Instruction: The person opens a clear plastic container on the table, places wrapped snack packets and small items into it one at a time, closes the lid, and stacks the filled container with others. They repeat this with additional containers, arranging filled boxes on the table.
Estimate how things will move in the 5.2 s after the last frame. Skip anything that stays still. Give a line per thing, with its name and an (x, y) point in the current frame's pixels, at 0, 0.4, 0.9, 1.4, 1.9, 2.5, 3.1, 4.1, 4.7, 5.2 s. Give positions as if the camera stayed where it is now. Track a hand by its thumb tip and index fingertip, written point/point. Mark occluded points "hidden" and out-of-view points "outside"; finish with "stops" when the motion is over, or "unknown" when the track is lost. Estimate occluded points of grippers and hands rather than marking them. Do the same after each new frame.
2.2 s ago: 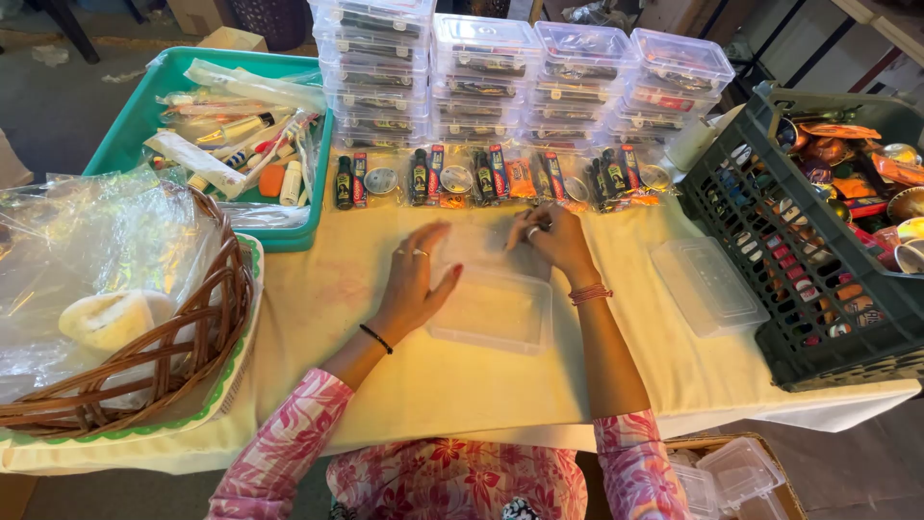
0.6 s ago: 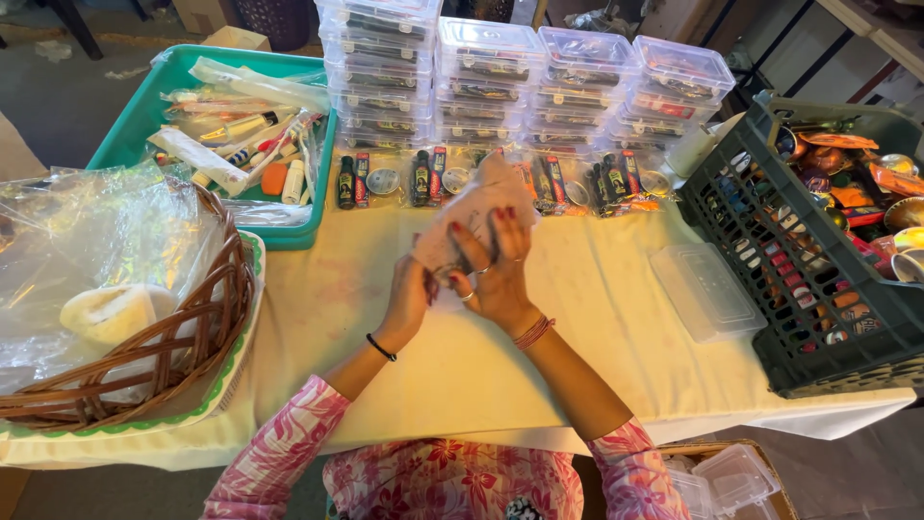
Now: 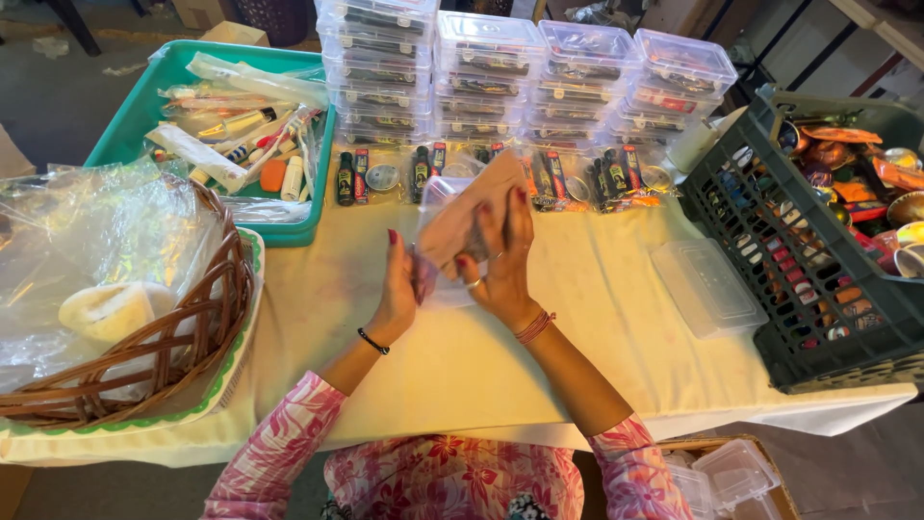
clear plastic hinged container: (453, 240) (411, 213) (398, 209) (461, 245) (423, 264) (438, 237) (465, 252) (451, 258) (449, 264) (448, 270)
brown wiping cloth: (471, 220) (430, 230) (432, 235) (494, 229) (449, 275) (487, 227) (510, 220) (436, 262) (445, 267) (491, 229)
left hand: (388, 238)/(415, 276) (368, 221)/(402, 225) (344, 213)/(367, 245) (418, 248)/(441, 272) (385, 220)/(445, 239) (452, 289)/(464, 224) (483, 327)/(489, 251) (461, 315)/(461, 260) (462, 315)/(464, 281) (469, 330)/(479, 264)
right hand: (460, 253)/(485, 205) (445, 266)/(454, 216) (451, 264)/(455, 216) (498, 233)/(510, 199) (462, 290)/(440, 258) (502, 240)/(489, 198) (511, 226)/(504, 190) (437, 277)/(432, 226) (442, 285)/(433, 237) (495, 229)/(498, 204)

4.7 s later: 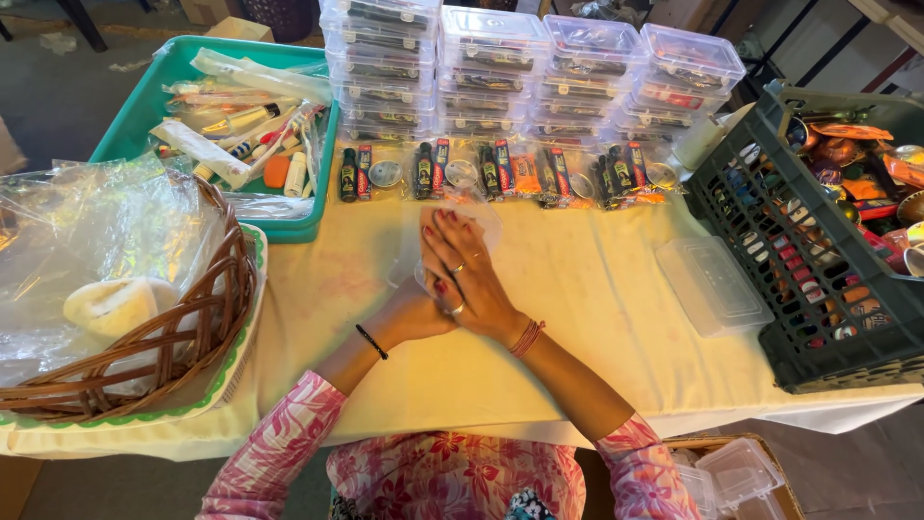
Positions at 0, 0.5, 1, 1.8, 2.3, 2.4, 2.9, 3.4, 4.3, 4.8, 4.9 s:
clear plastic hinged container: (448, 257) (446, 263) (467, 269) (521, 315) (499, 314) (484, 298) (456, 268) stops
brown wiping cloth: (442, 260) (489, 221) (542, 221) (530, 215) (549, 208) (571, 218) (453, 290) (461, 281) (464, 272) (458, 288) (468, 268)
left hand: (461, 309)/(463, 275) (468, 323)/(478, 257) (470, 326)/(489, 280) (458, 270)/(453, 242) (462, 286)/(470, 290) (442, 265)/(454, 269) (435, 271)/(430, 251) (440, 263)/(444, 256) stops
right hand: (439, 279)/(430, 230) (493, 222)/(496, 197) (559, 210)/(538, 230) (534, 200)/(538, 229) (573, 203)/(556, 199) (595, 203)/(578, 195) (471, 266)/(459, 268) (469, 274)/(471, 262) (477, 281)/(463, 264) (462, 296)/(448, 283) (479, 273)/(466, 261)

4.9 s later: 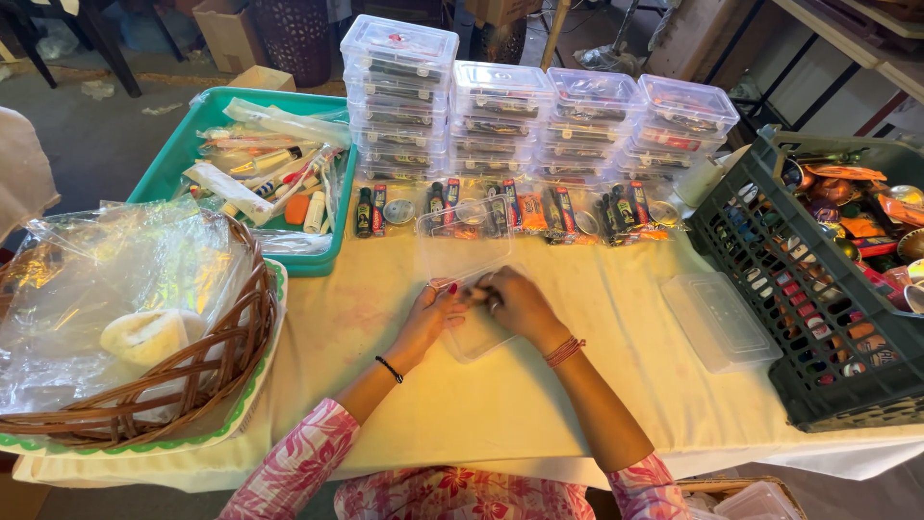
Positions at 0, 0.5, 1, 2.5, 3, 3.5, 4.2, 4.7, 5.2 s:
clear plastic hinged container: (472, 293) (471, 294) (474, 293) (476, 292) (475, 291) (477, 293) (495, 312) (502, 320) (502, 320)
brown wiping cloth: (481, 296) (468, 314) (471, 319) (489, 296) (478, 296) (466, 321) (598, 251) (604, 281) (624, 293)
left hand: (450, 289)/(456, 285) (450, 289)/(458, 286) (452, 289)/(459, 288) (452, 284)/(459, 286) (453, 282)/(460, 282) (453, 281)/(463, 283) (464, 287)/(461, 308) (463, 297)/(432, 266) (461, 288)/(434, 261)
right hand: (492, 302)/(478, 290) (475, 324)/(463, 312) (474, 329)/(464, 317) (497, 310)/(488, 288) (484, 307)/(474, 288) (478, 327)/(462, 321) (610, 235)/(611, 231) (603, 249)/(619, 236) (530, 258)/(535, 250)

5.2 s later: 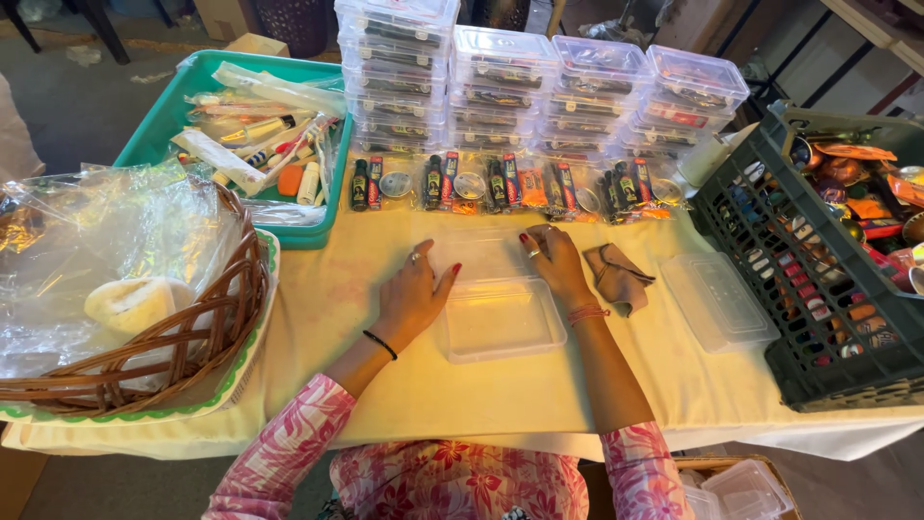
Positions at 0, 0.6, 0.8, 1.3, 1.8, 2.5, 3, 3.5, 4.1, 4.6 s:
clear packet with toothpaste and small items: (380, 183) (380, 180) (379, 185) (384, 229) (384, 239) (403, 268) (414, 251) (468, 262) (515, 312) (498, 318)
left hand: (455, 271)/(427, 244) (406, 209)/(390, 163) (407, 220)/(394, 179) (414, 267)/(400, 239) (394, 241)/(351, 216) (402, 242)/(409, 235) (391, 229)/(383, 212) (421, 248)/(434, 245) (487, 316)/(469, 322) (476, 322)/(439, 330)
right hand: (525, 239)/(530, 232) (528, 239)/(530, 237) (529, 240)/(530, 237) (528, 239)/(529, 237) (526, 240)/(527, 238) (526, 240)/(527, 238) (540, 230)/(535, 219) (503, 283)/(494, 255) (550, 283)/(531, 276) (528, 298)/(522, 271)

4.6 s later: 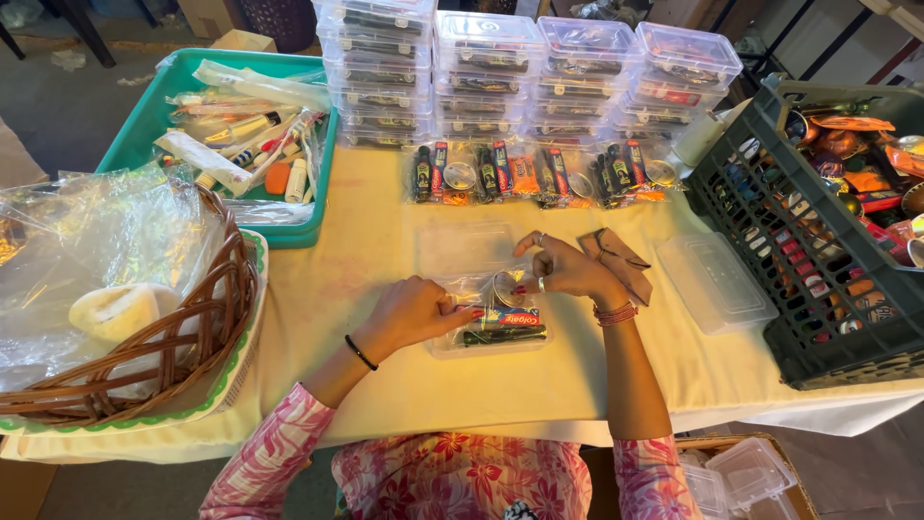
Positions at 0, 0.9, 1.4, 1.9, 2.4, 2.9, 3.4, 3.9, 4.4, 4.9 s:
left hand: (472, 317)/(435, 326) (481, 339)/(493, 311) (482, 340)/(487, 294) (484, 345)/(483, 293) (487, 344)/(487, 291) (485, 345)/(491, 289) (484, 344)/(492, 288) (481, 343)/(482, 290) (481, 344)/(480, 292) (485, 340)/(502, 296)
right hand: (524, 291)/(518, 264) (513, 286)/(519, 260) (508, 294)/(513, 265) (516, 324)/(497, 273) (522, 275)/(525, 266) (527, 285)/(526, 277) (535, 284)/(532, 267) (535, 280)/(531, 269) (517, 303)/(521, 271) (521, 274)/(528, 274)

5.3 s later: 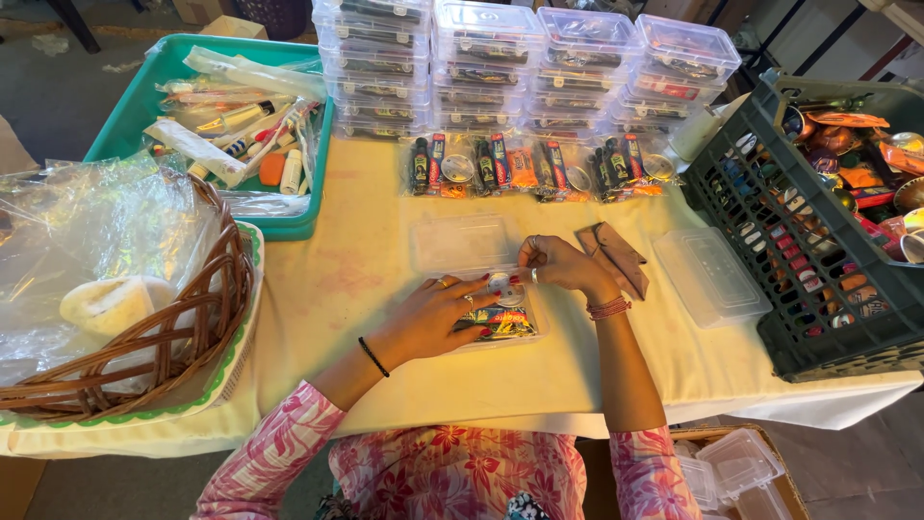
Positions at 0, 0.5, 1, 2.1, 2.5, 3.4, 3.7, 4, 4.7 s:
clear plastic hinged container: (475, 289) (475, 289) (475, 289) (466, 274) (485, 294) (477, 282) (475, 281) (469, 276) (456, 272)
clear packet with toothpaste and small items: (495, 308) (496, 309) (496, 310) (491, 299) (492, 307) (489, 290) (487, 289) (479, 279) (461, 276)
left hand: (479, 334)/(495, 297) (476, 334)/(492, 297) (476, 334)/(494, 294) (475, 310)/(479, 280) (476, 309)/(472, 254) (481, 325)/(492, 287) (478, 308)/(489, 286) (459, 275)/(460, 258) (448, 268)/(446, 243)
right hand: (518, 276)/(522, 269) (517, 279)/(516, 247) (518, 281)/(512, 233) (529, 230)/(519, 211) (527, 237)/(530, 263) (502, 261)/(497, 247) (502, 250)/(493, 249) (513, 237)/(474, 250) (470, 297)/(475, 245)

